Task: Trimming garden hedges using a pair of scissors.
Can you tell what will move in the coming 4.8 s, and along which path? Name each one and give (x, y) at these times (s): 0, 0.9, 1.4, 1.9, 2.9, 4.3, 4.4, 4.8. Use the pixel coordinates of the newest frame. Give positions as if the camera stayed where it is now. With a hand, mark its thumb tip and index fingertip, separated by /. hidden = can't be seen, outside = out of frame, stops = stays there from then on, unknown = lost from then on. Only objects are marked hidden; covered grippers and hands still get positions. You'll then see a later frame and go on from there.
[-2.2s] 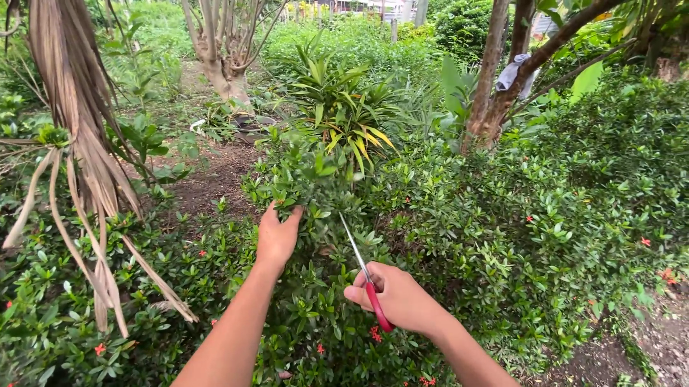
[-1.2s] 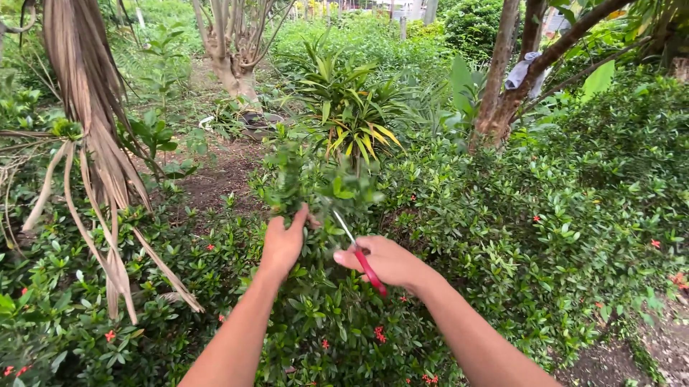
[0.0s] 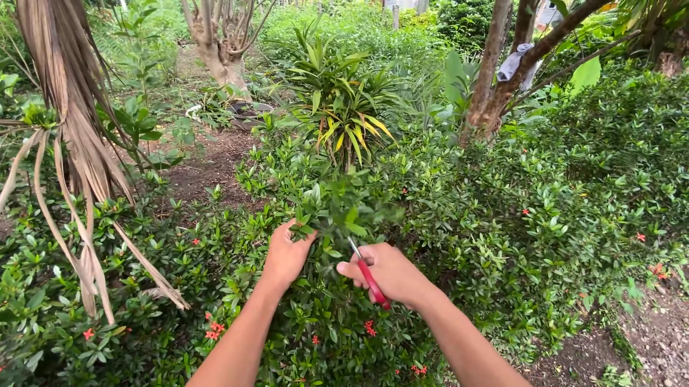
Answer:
red-handled scissors: (364, 269) (370, 289) (388, 276) (402, 281) (384, 210) (344, 306) (339, 300) (367, 286)
left hand: (316, 228)/(320, 223) (328, 243)/(332, 237) (290, 223)/(289, 232) (325, 241)/(326, 233) (345, 256)/(338, 228) (306, 298)/(314, 283) (306, 305)/(310, 284) (298, 305)/(308, 276)
right hand: (337, 266)/(358, 282) (341, 266)/(347, 282) (381, 252)/(369, 269) (380, 280)/(381, 278) (365, 238)/(363, 215) (332, 349)/(351, 316) (322, 341)/(347, 312) (347, 298)/(360, 297)

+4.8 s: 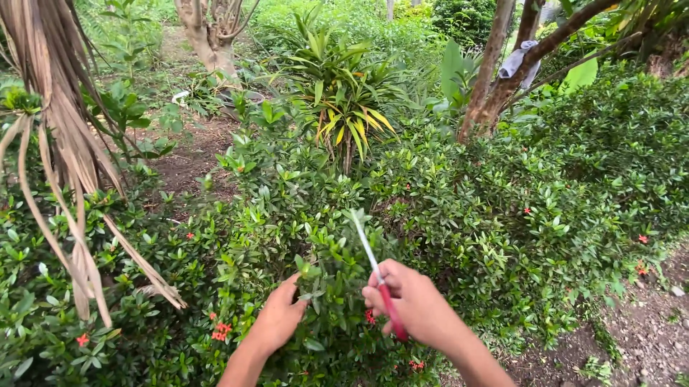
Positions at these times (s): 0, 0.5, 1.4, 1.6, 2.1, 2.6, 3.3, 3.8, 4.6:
red-handled scissors: (382, 284) (425, 334) (380, 304) (381, 304) (417, 291) (409, 274) (411, 305) (387, 291) (418, 289)
left hand: (306, 302)/(316, 273) (314, 319)/(324, 257) (344, 305)/(338, 280) (353, 300)/(339, 262) (341, 233)/(329, 213) (371, 267)/(374, 247) (358, 239)/(349, 235) (374, 270)/(379, 261) (371, 242)/(353, 192)
right hand: (362, 296)/(375, 295) (407, 363)/(418, 338) (384, 315)/(390, 305) (383, 318)/(388, 312) (397, 311)/(417, 291) (387, 297)/(412, 247) (392, 338)/(412, 284) (395, 308)/(393, 280) (398, 305)/(418, 296)

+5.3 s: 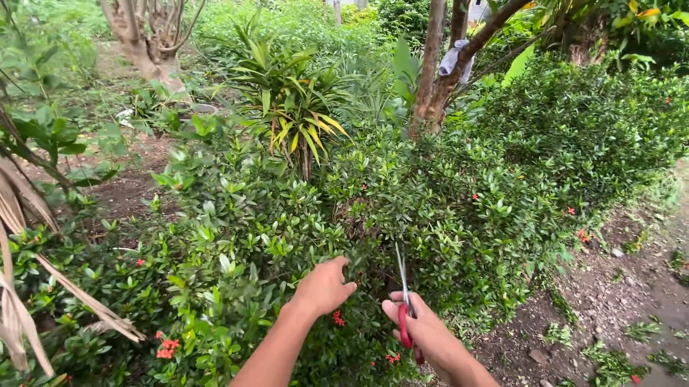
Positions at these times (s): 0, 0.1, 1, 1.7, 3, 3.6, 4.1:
red-handled scissors: (406, 302) (397, 308) (403, 323) (392, 316) (370, 304) (403, 311) (361, 321)
left hand: (354, 289)/(345, 263) (353, 292)/(344, 267) (348, 301)/(351, 281) (365, 297)/(357, 296) (370, 289)/(371, 295) (356, 245)/(342, 222) (332, 273)/(339, 273)
right hand: (384, 306)/(388, 302) (379, 312)/(381, 309) (385, 337)/(387, 328) (374, 332)/(381, 330) (366, 330)/(374, 300) (383, 323)/(411, 322) (356, 351)/(370, 326)

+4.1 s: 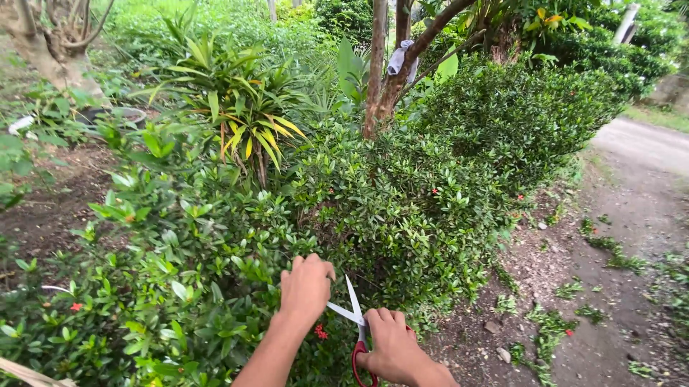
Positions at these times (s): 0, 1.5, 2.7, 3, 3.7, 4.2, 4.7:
red-handled scissors: (361, 327) (330, 328) (331, 307) (327, 315) (324, 336) (377, 359) (341, 338)
left hand: (323, 283)/(330, 281) (327, 293)/(326, 291) (278, 276)/(278, 273) (296, 274)/(292, 273) (309, 278)/(306, 273) (276, 310)/(275, 297) (240, 284)/(236, 283)
right hand: (361, 358)/(370, 329) (329, 344)/(328, 317) (334, 341)/(338, 306) (333, 345)/(333, 307) (334, 350)/(332, 330) outside/(379, 369) (340, 370)/(343, 337)

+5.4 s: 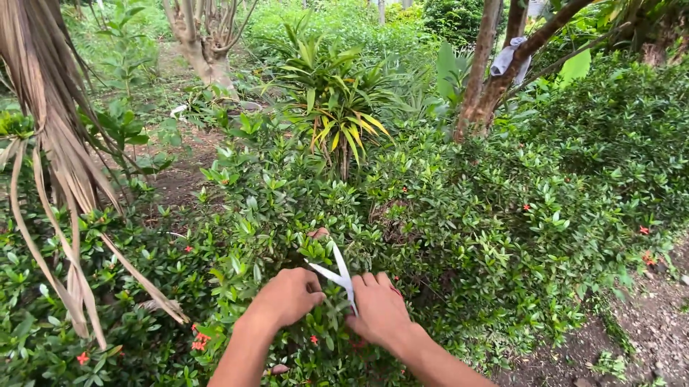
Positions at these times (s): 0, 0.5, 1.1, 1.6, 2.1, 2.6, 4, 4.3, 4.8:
red-handled scissors: (350, 290) (351, 314) outside (354, 365) (351, 352) (347, 331) (353, 380) (360, 371) (361, 381)
left hand: (321, 299)/(316, 295) (317, 275)/(306, 253) (335, 343)/(327, 290) (301, 317)/(303, 308) (336, 324)/(319, 312) (339, 319)/(337, 318) (316, 362)/(320, 369) outside (328, 373)/(328, 367)
right hand: (355, 318)/(359, 294) (359, 340)/(361, 327) outside/(400, 380) (363, 376)/(366, 356) (353, 376)/(362, 359) (343, 366)/(350, 341) outside outside outside

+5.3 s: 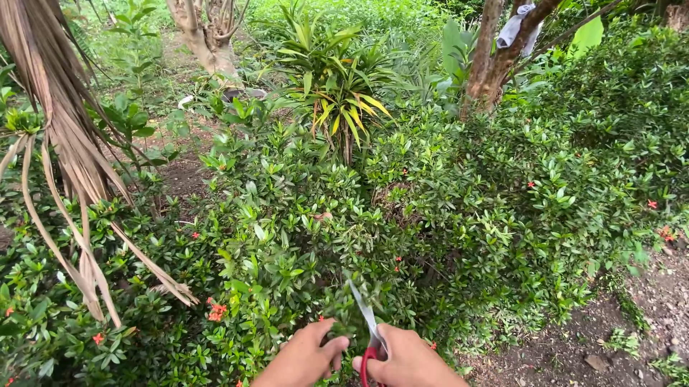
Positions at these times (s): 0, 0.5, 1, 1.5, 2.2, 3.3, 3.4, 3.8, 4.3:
red-handled scissors: (374, 338) (394, 331) (390, 321) (383, 323) (360, 327) (357, 331) (359, 328) (361, 344) (364, 351)
left hand: (347, 343)/(342, 348) (319, 315)/(324, 330) (341, 361)/(344, 362) (341, 329)/(340, 334) (350, 293)/(330, 257) (332, 306)/(331, 310) (334, 316)/(333, 312) (341, 351)/(317, 329) (331, 321)/(334, 314)
right hand: (356, 367)/(377, 361) (387, 365)/(392, 357) (374, 346)/(398, 338) (376, 353)/(380, 334) (348, 338)/(344, 333) (337, 352)/(344, 346) (340, 351)/(349, 346) (347, 371)/(354, 352) (361, 355)/(346, 363)

